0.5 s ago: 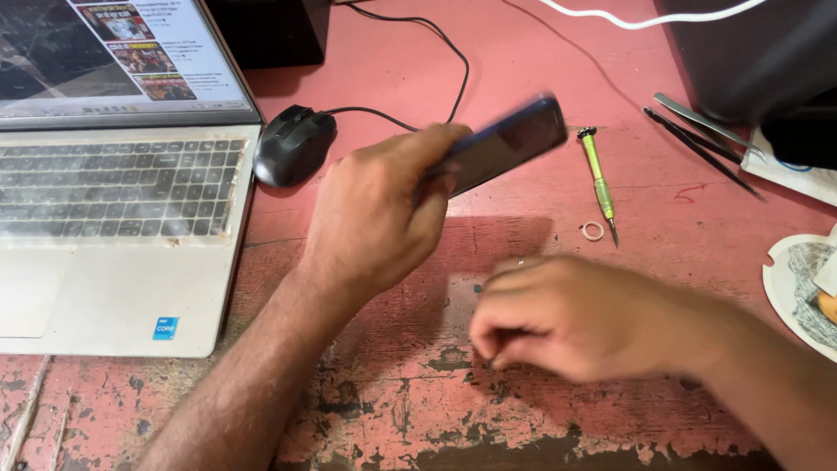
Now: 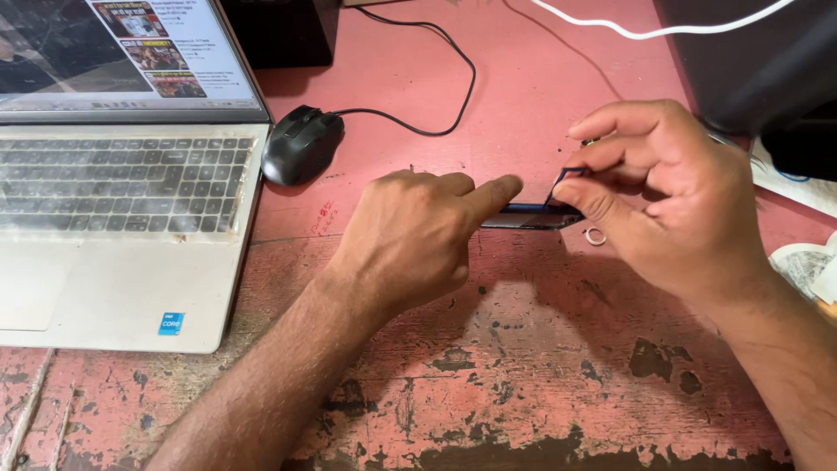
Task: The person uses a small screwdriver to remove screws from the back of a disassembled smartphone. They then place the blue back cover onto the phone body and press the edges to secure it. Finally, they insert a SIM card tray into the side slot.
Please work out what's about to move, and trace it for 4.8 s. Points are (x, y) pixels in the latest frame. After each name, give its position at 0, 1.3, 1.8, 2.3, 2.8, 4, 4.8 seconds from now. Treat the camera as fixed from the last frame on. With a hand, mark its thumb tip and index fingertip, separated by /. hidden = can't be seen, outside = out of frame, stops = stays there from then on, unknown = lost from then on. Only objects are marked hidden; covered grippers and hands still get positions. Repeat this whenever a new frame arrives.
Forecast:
blue smartphone body: (507, 216) (505, 215) (504, 216) (504, 216) (503, 216) (541, 175) (571, 215)
SIM card tray: (562, 184) (578, 177) (581, 174) (570, 189) (572, 188) hidden hidden
left hand: (456, 206)/(512, 175) (452, 216)/(503, 179) (445, 217)/(502, 182) (447, 216)/(502, 181) (447, 225)/(500, 180) (497, 189)/(504, 187) (547, 260)/(551, 187)
right hand: (565, 182)/(582, 131) (597, 170)/(602, 165) (598, 162)/(605, 150) (596, 172)/(558, 163) (572, 194)/(595, 147) (597, 158)/(591, 138) (643, 93)/(628, 150)

